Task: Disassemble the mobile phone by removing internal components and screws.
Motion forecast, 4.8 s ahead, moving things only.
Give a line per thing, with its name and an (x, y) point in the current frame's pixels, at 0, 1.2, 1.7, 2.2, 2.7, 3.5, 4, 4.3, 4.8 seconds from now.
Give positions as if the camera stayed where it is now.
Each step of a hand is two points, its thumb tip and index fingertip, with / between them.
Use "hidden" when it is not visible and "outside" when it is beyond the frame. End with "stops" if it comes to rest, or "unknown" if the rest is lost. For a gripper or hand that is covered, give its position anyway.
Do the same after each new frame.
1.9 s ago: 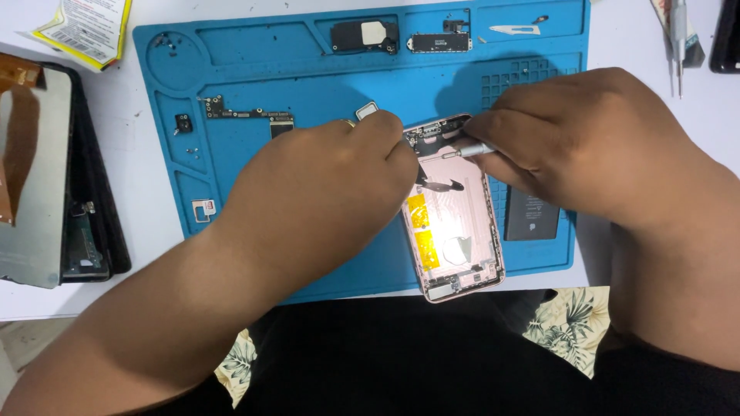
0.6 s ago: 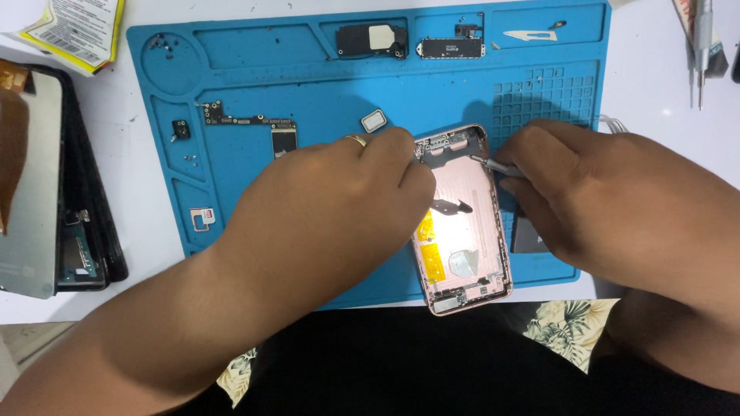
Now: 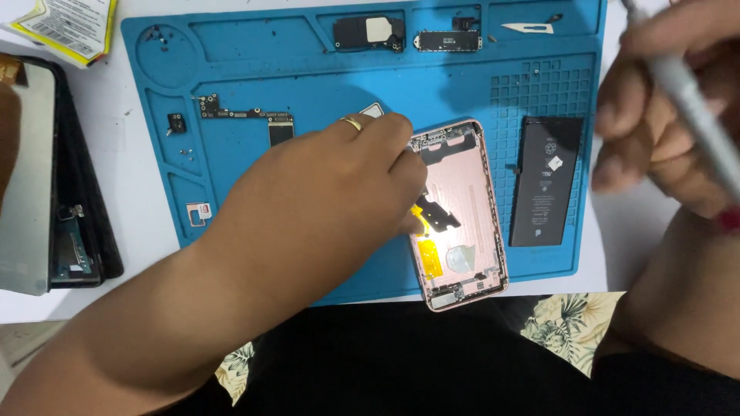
pink phone housing: (458, 215) (450, 218) (450, 218) (449, 217) (448, 218) stops
silver screwdriver with red cap: (691, 110) (516, 58) (516, 57) (499, 47) (509, 51) (489, 50) (495, 48) (504, 48) (509, 70)
left hand: (408, 237)/(389, 184) (413, 260)/(380, 162) (412, 258)/(380, 167) (412, 254)/(386, 163) (413, 253)/(389, 159) (407, 251)/(388, 159) (410, 254)/(388, 157) stops
right hand: (738, 84)/(638, 31) (479, 91)/outside (482, 90)/outside (473, 66)/outside (480, 83)/outside (458, 69)/(461, 74) (470, 61)/(480, 25) (481, 63)/(546, 27) (460, 102)/(560, 13)

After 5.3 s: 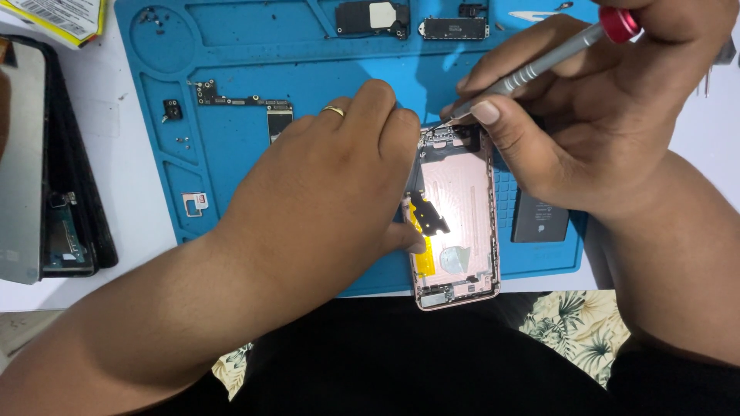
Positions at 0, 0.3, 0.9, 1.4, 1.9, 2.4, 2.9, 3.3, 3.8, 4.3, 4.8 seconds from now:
silver screwdriver with red cap: (532, 70) (531, 70) (531, 64) (520, 55) (525, 52) (608, 25) (497, 122) (518, 117) (587, 74) (579, 58) (633, 44)
black charging port flex cable: (431, 151) (431, 151) (431, 151) (431, 151) (431, 151) (431, 151) (431, 150) (436, 154) (468, 130) (462, 126) (460, 101)
left hand: (414, 252)/(392, 152) (413, 251)/(394, 151) (415, 251)/(394, 153) (413, 253)/(393, 153) (411, 251)/(390, 158) (418, 252)/(394, 156) (414, 250)/(393, 156) (430, 261)/(405, 151) (442, 139)/(435, 154) (447, 151)/(448, 143) (445, 129)/(451, 116)
right hand: (477, 96)/outside (478, 95)/outside (481, 83)/(591, 1) (476, 85)/outside (477, 80)/outside (567, 50)/(570, 49) (464, 146)/(472, 118) (479, 147)/(484, 124) (526, 117)/(545, 52) (512, 90)/(521, 58) (563, 71)/(577, 43)

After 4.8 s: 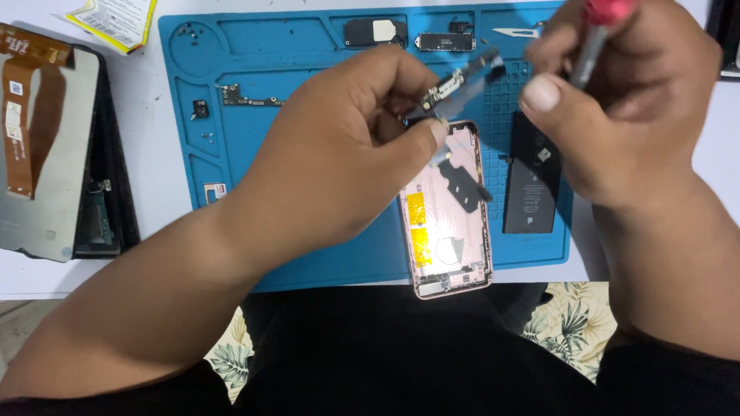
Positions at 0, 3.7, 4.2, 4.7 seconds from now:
black charging port flex cable: (449, 106) (522, 81) stops
left hand: (436, 128)/(441, 118) (430, 112)/(437, 86) (402, 115)/(400, 109) (396, 143)/(408, 110)

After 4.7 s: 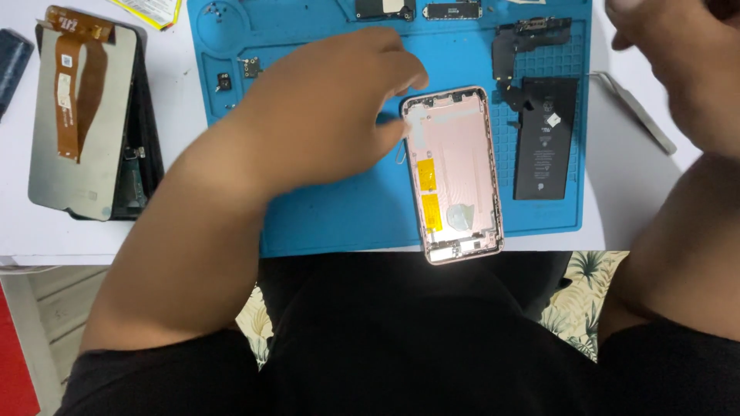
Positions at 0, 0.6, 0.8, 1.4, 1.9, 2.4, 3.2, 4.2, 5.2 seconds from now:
pink phone housing: (452, 174) (458, 171) (461, 172) (462, 171) (500, 176) (483, 181) (476, 167) (455, 168) (455, 168)
silver screwdriver with red cap: hidden (564, 260) (552, 261) (555, 252) (651, 157) (470, 65) (482, 39) (418, 40) hidden
left hand: (403, 117)/(414, 86) (417, 177)/(422, 104) (420, 182)/(412, 108) (420, 172)/(413, 105) (464, 131)/(450, 60) (400, 26)/(398, 49) (408, 128)/(388, 129) (319, 63)/(320, 59) outside/(232, 28)
right hand: outside/(627, 30) (529, 266)/(522, 242) (523, 271)/(521, 279) (516, 266)/(512, 233) (611, 167)/(584, 159) (457, 91)/(449, 116) (461, 90)/(470, 86) (393, 57)/(402, 55) outside

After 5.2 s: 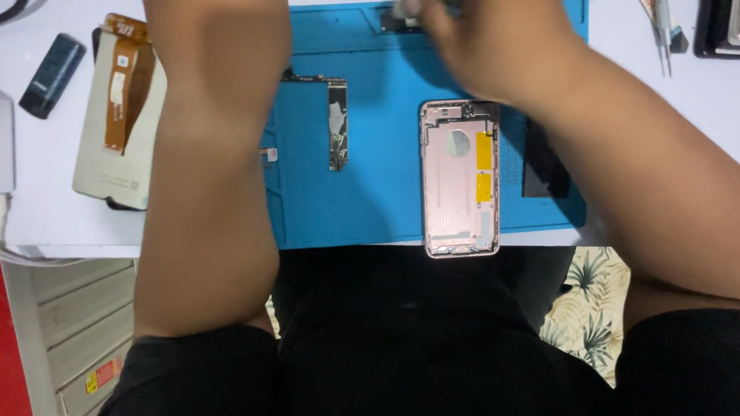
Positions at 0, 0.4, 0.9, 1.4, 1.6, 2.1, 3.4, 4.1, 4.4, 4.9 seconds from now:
pink phone housing: (460, 179) (460, 179) (460, 179) (460, 179) (460, 179) (462, 184) (451, 204) stops
silver screwdriver with red cap: hidden hidden hidden hidden (643, 64) (519, 197) (583, 53) (590, 67) (584, 72) (547, 105)
small white square component: (404, 8) (329, 14) (353, 23) stops
left hand: (226, 9)/(263, 47) (255, 18)/(266, 47) (279, 31)/(303, 22) (273, 30)/(304, 50) (285, 35)/(296, 78) (425, 112)/(421, 117) (413, 160)/(457, 131) (401, 157)/(425, 139) (391, 149)/(424, 134) (413, 156)/(434, 131)
right hand: (401, 11)/(404, 1) (337, 15)/outside unknown

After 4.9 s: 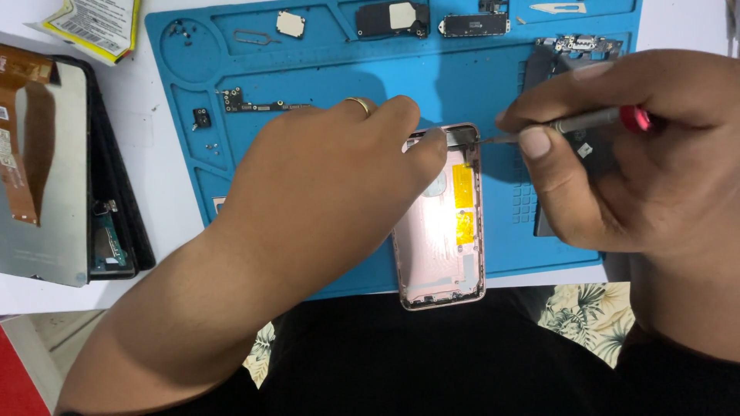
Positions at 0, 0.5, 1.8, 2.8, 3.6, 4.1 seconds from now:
pink phone housing: (438, 216) (437, 216) (436, 215) (437, 218) (473, 280) (472, 268)
silver screwdriver with red cap: (567, 126) (485, 147) (492, 144) (618, 71) (637, 45) (655, 105)
left hand: (393, 174)/(418, 142) (398, 185)/(417, 146) (385, 174)/(410, 148) (437, 234)/(414, 138) (440, 259)/(492, 205) (448, 262)/(494, 188)
right hand: (524, 136)/(519, 107) (547, 187)/(508, 155) (538, 183)/(506, 130) (592, 79)/(555, 75) (719, 46)/(646, 22) (699, 79)/(666, 58)

